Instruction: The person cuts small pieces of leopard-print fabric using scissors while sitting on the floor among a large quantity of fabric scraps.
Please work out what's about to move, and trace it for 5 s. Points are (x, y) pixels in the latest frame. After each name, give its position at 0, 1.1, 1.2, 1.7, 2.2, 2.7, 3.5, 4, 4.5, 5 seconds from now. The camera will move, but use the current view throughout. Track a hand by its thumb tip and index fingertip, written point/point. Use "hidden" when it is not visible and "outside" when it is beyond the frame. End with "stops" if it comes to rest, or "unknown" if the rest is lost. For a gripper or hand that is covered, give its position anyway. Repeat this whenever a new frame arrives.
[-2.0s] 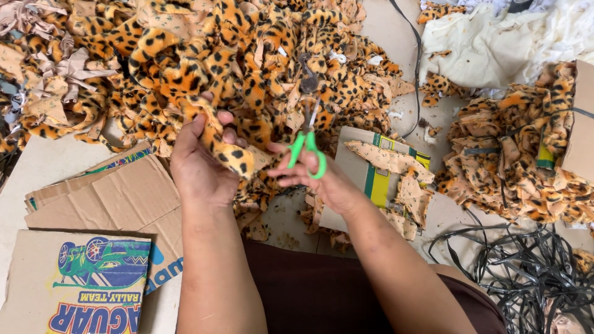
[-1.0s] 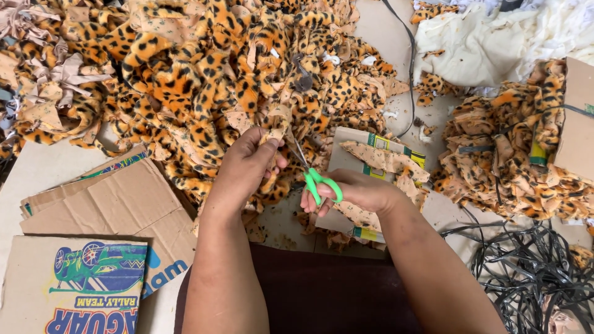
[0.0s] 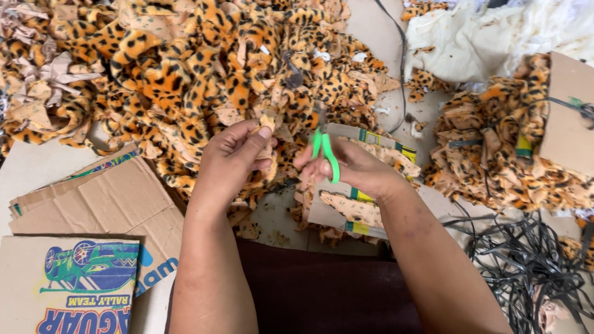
green-handled scissors: (322, 139) (501, 146) (504, 158) (433, 177) (381, 179) (399, 181) (311, 144) (314, 91) (274, 175) (269, 156)
V-shaped leopard-print fabric strip: (266, 144) (425, 182) (421, 182) (374, 193) (367, 187) stops
wide leopard-print fabric piece: hidden hidden hidden hidden hidden hidden hidden (234, 107) (203, 117) (227, 122)
left hand: (265, 130)/(265, 125) (369, 193)/(382, 182) (358, 184)/(368, 175) (340, 157)/(335, 146) (369, 194)/(369, 168) (320, 153)/(322, 138) (265, 149)/(243, 147) (211, 101)/(214, 104) (171, 102)/(186, 99) (227, 104)/(227, 96)
right hand: (316, 167)/(301, 162) (469, 156)/(497, 144) (476, 164)/(499, 157) (428, 194)/(438, 185) (365, 183)/(377, 170) (374, 190)/(392, 165) (293, 163)/(294, 157) (292, 108)/(291, 112) (281, 206)/(264, 206) (297, 171)/(254, 202)

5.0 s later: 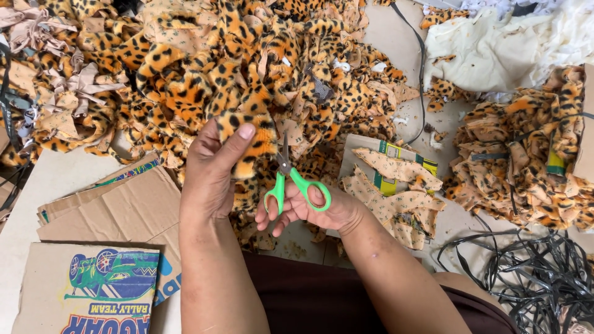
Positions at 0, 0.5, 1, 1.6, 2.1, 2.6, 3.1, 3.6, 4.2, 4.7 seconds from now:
green-handled scissors: (288, 173) (292, 178) (282, 178) (262, 171) (264, 171) (258, 168) (252, 163) (243, 152) (241, 160) (275, 191)
wide leopard-print fabric piece: (246, 139) (235, 129) (228, 138) (214, 136) (213, 134) (208, 137) (200, 137) (199, 139) (192, 140) (174, 135)
left hand: (248, 122)/(246, 112) (217, 143)/(201, 101) (204, 144)/(192, 100) (195, 140)/(175, 103) (191, 137)/(172, 102) (188, 140)/(170, 104) (179, 143)/(158, 108) (185, 141)/(165, 103) (180, 142)/(153, 106) (166, 138)/(134, 111)
right hand: (317, 190)/(271, 219) (317, 194)/(280, 220) (296, 191)/(276, 217) (268, 188)/(263, 208) (270, 185)/(269, 210) (263, 195)/(266, 209) (255, 186)/(262, 202) (248, 173)/(252, 188) (243, 181)/(249, 195) (275, 207)/(279, 222)

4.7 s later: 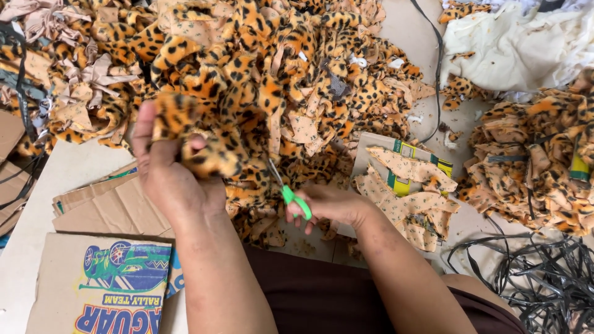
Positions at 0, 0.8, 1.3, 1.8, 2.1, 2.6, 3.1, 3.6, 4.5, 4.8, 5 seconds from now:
green-handled scissors: (287, 191) (538, 198) (474, 202) (460, 162) (463, 165) (484, 170) (469, 182) (412, 183) (368, 156) (348, 150) (328, 156)
wide leopard-print fabric piece: (193, 137) (435, 224) (424, 211) (409, 172) (412, 172) (407, 175) stops
small leopard-print fabric piece: hidden hidden hidden hidden hidden hidden hidden hidden (272, 111) (241, 113) (259, 116)
left hand: (180, 137)/(149, 110) (448, 219)/(470, 191) (422, 219)/(428, 199) (403, 177)/(407, 177) (402, 179)/(408, 178) (374, 166)/(381, 162) (407, 192)/(412, 168) (396, 203)/(402, 174) (262, 103)/(260, 100) (220, 111)/(214, 106) (254, 131)/(247, 111)
right hand: (287, 208)/(290, 222) (536, 234)/(469, 200) (471, 229)/(492, 196) (456, 178)/(483, 166) (458, 175)/(483, 161) (465, 172)/(475, 170) (450, 178)/(465, 156) (393, 190)/(406, 174) (353, 165)/(353, 153) (332, 164)/(331, 156) (318, 179)/(310, 174)

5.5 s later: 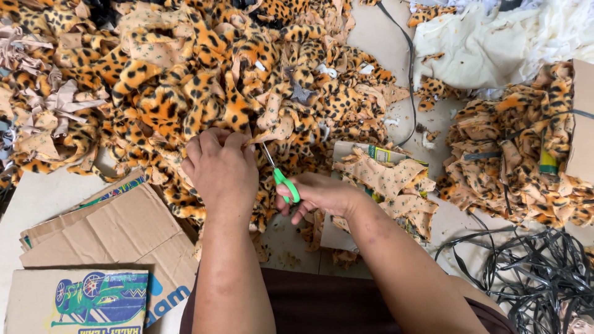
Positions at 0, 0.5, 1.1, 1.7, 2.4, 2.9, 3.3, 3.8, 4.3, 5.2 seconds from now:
green-handled scissors: (278, 173) (288, 170) (286, 186) (263, 170) (441, 167) (442, 187) (411, 175) (400, 187) (418, 185) (247, 84)
small leopard-print fabric piece: (243, 141) hidden hidden hidden (375, 173) (409, 184) (382, 171) (384, 173) (384, 173) hidden
left hand: (249, 152)/(245, 144) (224, 145)/(228, 146) (258, 159)/(247, 152) (230, 149)/(229, 151) (360, 153)/(364, 135) (388, 182)/(390, 170) (348, 168)/(360, 155) (385, 195)/(379, 163) (370, 165)/(366, 145) (199, 117)/(201, 109)
right hand: (273, 188)/(279, 207) (286, 187)/(286, 201) (286, 195)/(283, 215) (263, 191)/(272, 198) (400, 192)/(418, 144) (425, 202)/(437, 181) (411, 184)/(414, 170) (383, 194)/(394, 179) (396, 191)/(402, 168) (231, 102)/(238, 99)

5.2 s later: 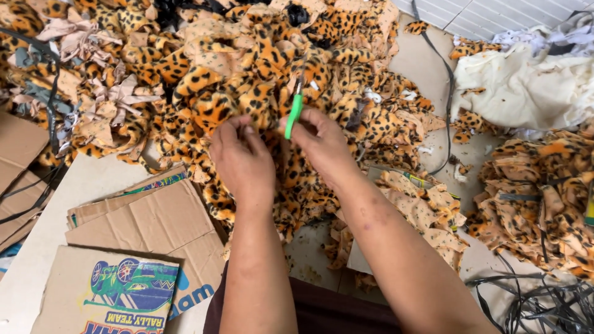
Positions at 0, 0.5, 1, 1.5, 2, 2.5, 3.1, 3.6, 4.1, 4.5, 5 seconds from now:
green-handled scissors: (297, 104) (328, 93) (391, 83) (348, 191) (325, 207) (315, 179) (319, 177) (361, 182) (402, 107) (333, 187) (319, 167)
tapered leopard-print fabric piece: (265, 121) (270, 101) (312, 97) (298, 134) (284, 123) (278, 117) (287, 118) (290, 153) (344, 123) (278, 119) (275, 129)
left hand: (245, 128)/(248, 121) (288, 134)/(297, 137) (266, 131)/(315, 135) (291, 133)/(308, 126) (295, 131)/(317, 118) (300, 137)/(320, 134) (306, 138)/(326, 153) (214, 134)/(266, 92) (320, 173)/(319, 182) (288, 128)/(294, 129) (292, 136)/(290, 154)
right hand: (281, 119)/(285, 116) (315, 113)/(296, 119) (357, 121)/(346, 118) (344, 230)/(325, 217) (344, 227)/(300, 245) (319, 196)/(296, 214) (330, 192)/(289, 211) (358, 207)/(323, 203) (394, 130)/(369, 136) (338, 218)/(304, 216) (337, 178)/(289, 201)

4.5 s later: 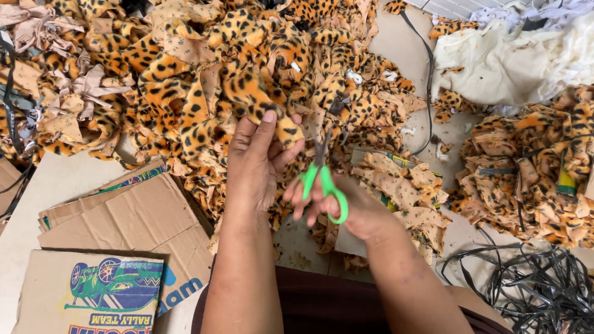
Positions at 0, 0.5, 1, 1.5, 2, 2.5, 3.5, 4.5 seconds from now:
green-handled scissors: (320, 171) (306, 152) (304, 158) (302, 160) (295, 163) (358, 154) (515, 220) (434, 188)
tapered leopard-print fabric piece: (260, 104) (257, 114) (267, 118) (280, 115) (268, 116) (302, 139) (473, 232) (412, 224)
left hand: (271, 112)/(277, 114) (276, 121)/(275, 140) (286, 127)/(283, 144) (290, 134)/(292, 149) (277, 135)/(285, 150) (318, 156)/(308, 167) (409, 222)/(424, 215) (392, 214)/(380, 207)
right hand: (327, 201)/(293, 202) (324, 162)/(278, 189) (320, 174)/(274, 185) (307, 170)/(279, 187) (294, 178)/(281, 201) (357, 171)/(323, 173) (521, 231)/(459, 223) (422, 210)/(436, 189)

